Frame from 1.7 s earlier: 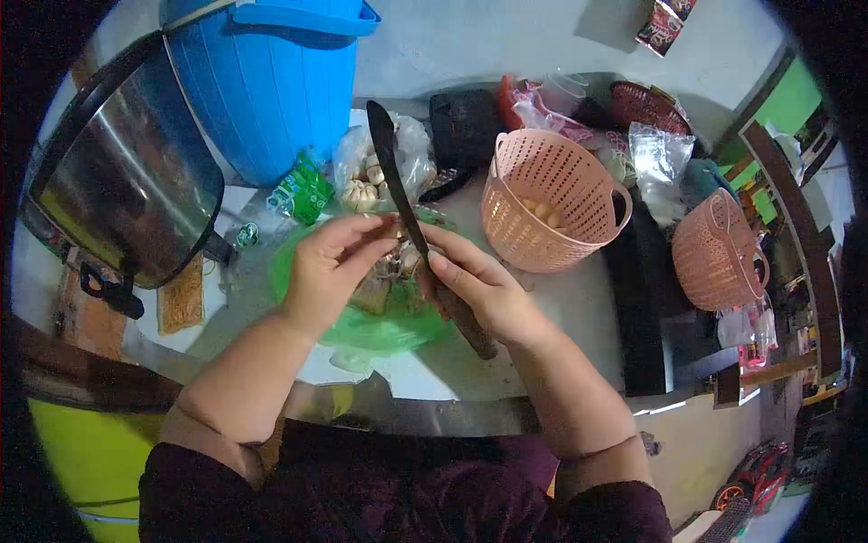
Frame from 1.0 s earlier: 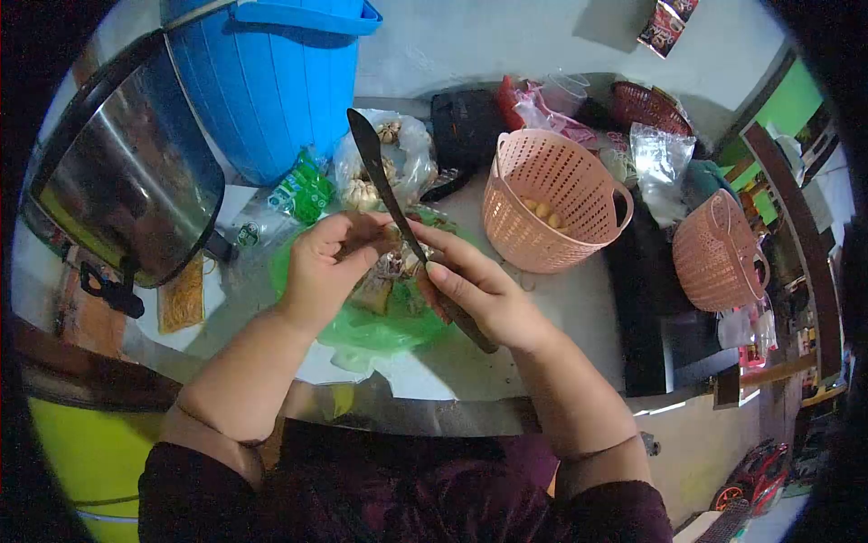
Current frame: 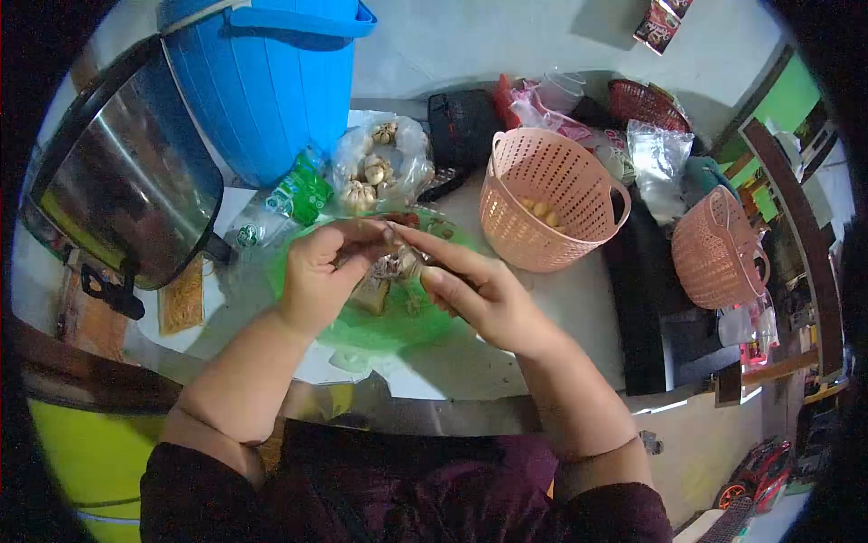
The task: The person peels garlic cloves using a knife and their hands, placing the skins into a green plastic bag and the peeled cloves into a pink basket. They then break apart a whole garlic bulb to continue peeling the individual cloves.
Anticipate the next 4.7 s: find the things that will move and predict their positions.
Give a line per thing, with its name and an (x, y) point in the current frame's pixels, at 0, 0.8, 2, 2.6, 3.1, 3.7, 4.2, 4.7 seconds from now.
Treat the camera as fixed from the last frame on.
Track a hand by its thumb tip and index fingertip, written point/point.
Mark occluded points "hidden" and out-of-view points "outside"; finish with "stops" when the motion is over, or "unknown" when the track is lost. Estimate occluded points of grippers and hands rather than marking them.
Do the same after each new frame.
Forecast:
large dark knife: (397, 240) (391, 236) (423, 226) (410, 246) (417, 242) (409, 224) (381, 236) (397, 230)
garlic clove: (385, 233) (382, 225) (387, 233) (355, 208) (354, 197) (380, 211) (383, 223) (385, 233)
left hand: (370, 255)/(379, 231) (368, 247)/(380, 218) (375, 247)/(381, 223) (353, 220)/(356, 198) (343, 206)/(360, 192) (370, 238)/(376, 213) (365, 253)/(382, 220) (373, 249)/(382, 234)
right hand: (426, 279)/(408, 223) (423, 282)/(410, 220) (443, 252)/(421, 222) (425, 261)/(408, 233) (434, 252)/(415, 252) (426, 270)/(414, 225) (416, 284)/(408, 223) (424, 276)/(409, 232)

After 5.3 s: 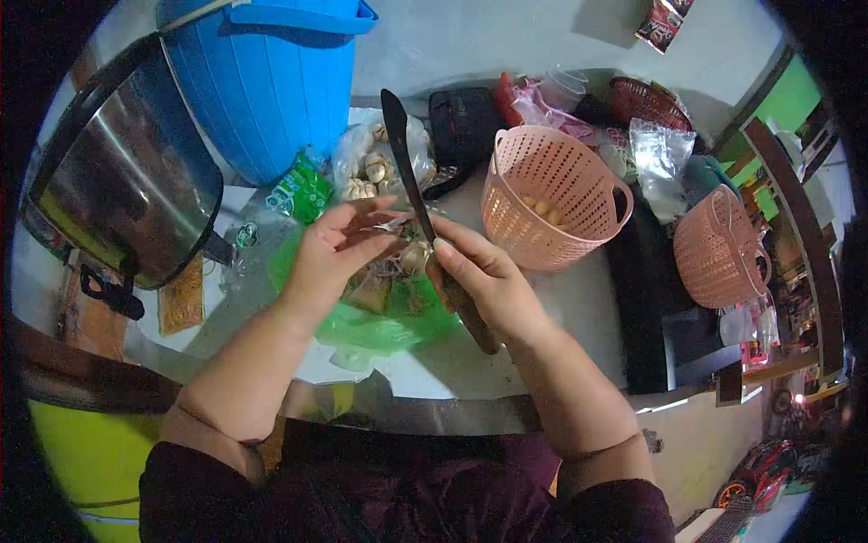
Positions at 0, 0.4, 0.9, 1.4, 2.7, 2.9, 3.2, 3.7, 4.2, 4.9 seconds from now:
large dark knife: (425, 225) (446, 227) (426, 240) (435, 232) (377, 243) (370, 252) (370, 252) (367, 251) (391, 240) (427, 225)
garlic clove: (400, 227) (415, 308) (414, 308) (405, 249) (386, 229) (382, 231) (381, 231) (379, 232) (384, 241) (380, 234)
left hand: (387, 239)/(389, 201) (399, 256)/(403, 241) (394, 317)/(390, 305) (395, 250)/(405, 247) (364, 223)/(386, 223) (360, 223)/(383, 224) (364, 224)/(382, 231) (367, 228)/(391, 237) (366, 230)/(382, 231) (360, 215)/(380, 242)
right hand: (438, 253)/(422, 226) (453, 235)/(439, 222) (436, 255)/(426, 231) (447, 245)/(430, 233) (415, 291)/(405, 228) (415, 294)/(404, 236) (413, 294)/(403, 238) (410, 293)/(400, 236) (419, 282)/(400, 245) (445, 251)/(417, 226)

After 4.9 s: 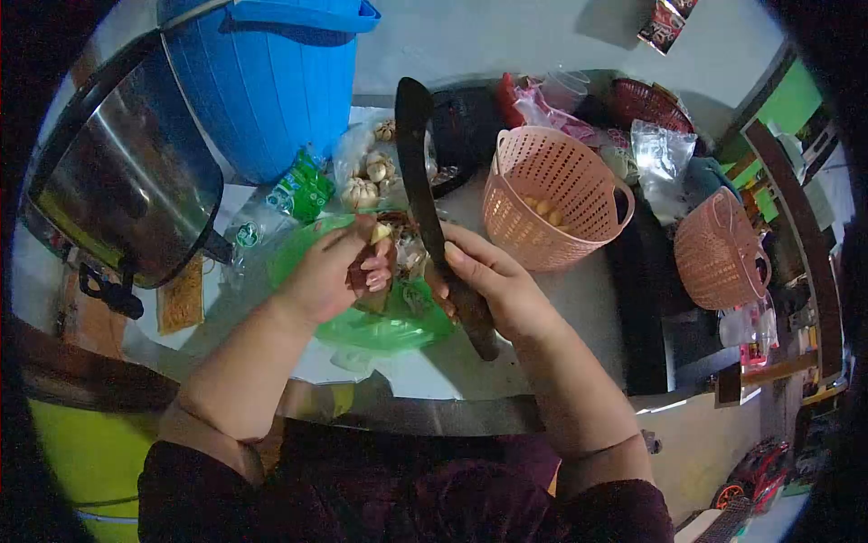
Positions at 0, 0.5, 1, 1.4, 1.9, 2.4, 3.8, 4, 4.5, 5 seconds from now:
large dark knife: (429, 225) (405, 240) (406, 237) (416, 232) (416, 228) (396, 230) (428, 225) (431, 224) (418, 225) (495, 180)
garlic clove: (381, 233) (386, 242) (386, 241) (386, 243) (391, 223) (386, 227) (390, 220) (389, 218) (412, 259) (469, 219)
left hand: (361, 215)/(382, 242) (374, 228)/(389, 246) (370, 229)/(392, 239) (371, 231)/(393, 245) (378, 230)/(384, 222) (379, 239)/(380, 228) (372, 224)/(385, 218) (368, 225)/(379, 214) (404, 263)/(411, 259) (452, 226)/(459, 223)
right hand: (447, 252)/(418, 226) (426, 274)/(403, 240) (431, 273)/(410, 231) (435, 262)/(416, 233) (436, 270)/(421, 222) (426, 273)/(416, 221) (442, 253)/(429, 225) (442, 255)/(436, 206) (431, 273)/(441, 225) (499, 235)/(514, 184)

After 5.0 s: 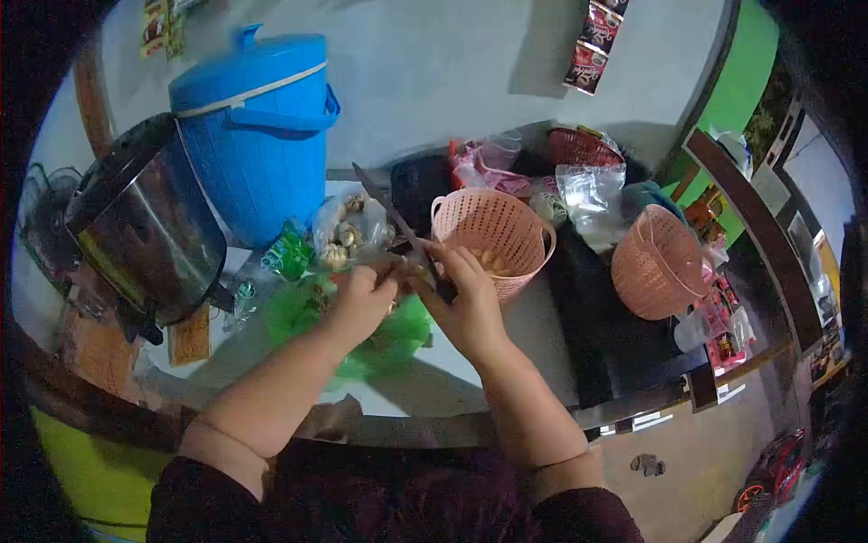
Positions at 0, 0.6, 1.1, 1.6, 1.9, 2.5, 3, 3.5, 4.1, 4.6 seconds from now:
large dark knife: (412, 240) (448, 255) (395, 297) (402, 291) (409, 288) (417, 277) (406, 280) (404, 280) (400, 290) (412, 280)
left hand: (396, 277)/(403, 274) (376, 260)/(380, 233) (368, 317)/(370, 292) (380, 315)/(377, 301) (370, 305)/(373, 293) (362, 309)/(368, 292) (378, 309)/(378, 286) (374, 302)/(377, 294) (381, 312)/(382, 295) (382, 321)/(375, 290)
right hand: (419, 279)/(427, 241) (438, 284)/(445, 232) (395, 320)/(400, 276) (392, 319)/(397, 282) (393, 313)/(403, 272) (403, 297)/(413, 266) (393, 308)/(402, 271) (390, 311)/(397, 277) (390, 317)/(394, 292) (394, 307)/(401, 299)

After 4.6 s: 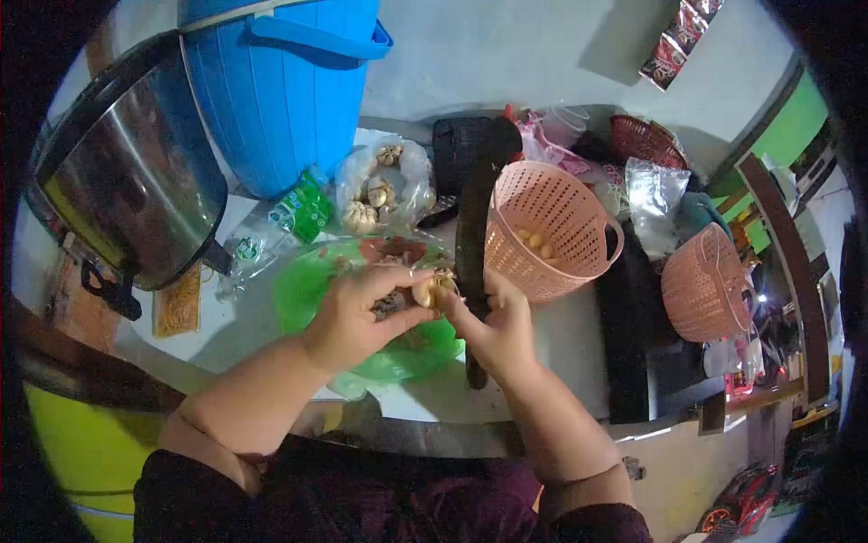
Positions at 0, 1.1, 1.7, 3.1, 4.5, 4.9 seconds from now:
large dark knife: (469, 265) (471, 265) (480, 255) (467, 262) (385, 276) (386, 279)
partial garlic bulb: (438, 288) (440, 280) (419, 287) stops
garlic clove: (423, 292) (420, 282) hidden (410, 264) (390, 260) (391, 262)
left hand: (427, 315)/(426, 275) (418, 300)/(426, 269) (407, 305)/(423, 262) (395, 263)/(394, 255) (391, 284)/(409, 248) (391, 286)/(408, 250)
right hand: (443, 296)/(450, 286) (445, 292)/(452, 285) (454, 283)/(456, 272) (470, 271)/(450, 258) (416, 325)/(410, 267) (413, 325)/(407, 267)

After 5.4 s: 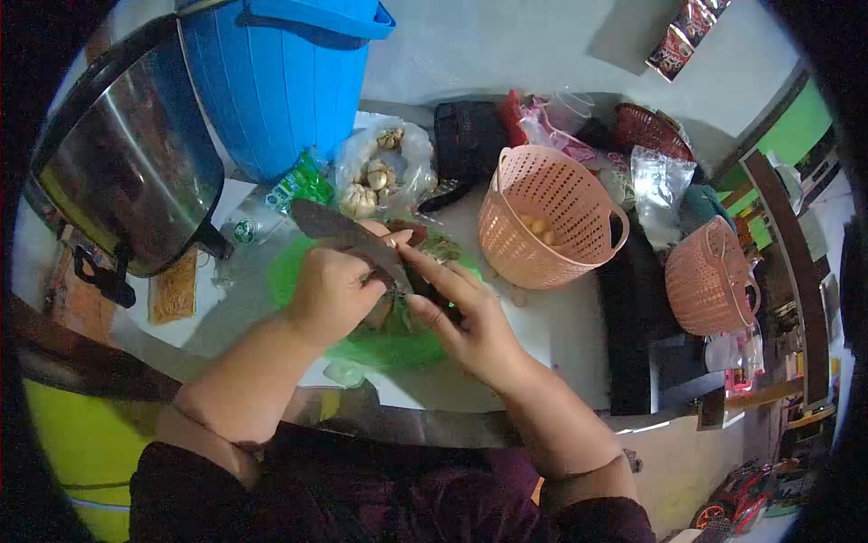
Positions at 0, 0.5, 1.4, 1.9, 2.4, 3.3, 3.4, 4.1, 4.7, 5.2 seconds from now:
large dark knife: (385, 259) (422, 255) (428, 254) (429, 250) (430, 249) (436, 253) (435, 252) (432, 252) (455, 239) (428, 256)
garlic clove: (392, 243) (405, 240) (397, 222) (409, 237) (410, 241) (410, 245) (409, 244) (409, 246) (406, 234) (412, 248)
left hand: (380, 274)/(407, 236) (380, 261)/(403, 233) (384, 233)/(400, 212) (386, 251)/(408, 236) (378, 253)/(404, 240) (392, 257)/(411, 237) (395, 254)/(415, 236) (388, 254)/(405, 235) (390, 238)/(398, 201) (395, 258)/(410, 233)
right hand: (415, 307)/(410, 250) (431, 286)/(418, 242) (443, 274)/(430, 242) (443, 288)/(428, 244) (446, 290)/(428, 245) (457, 287)/(427, 253) (458, 288)/(427, 254) (452, 289)/(427, 250) (456, 275)/(450, 229) (441, 284)/(424, 246)

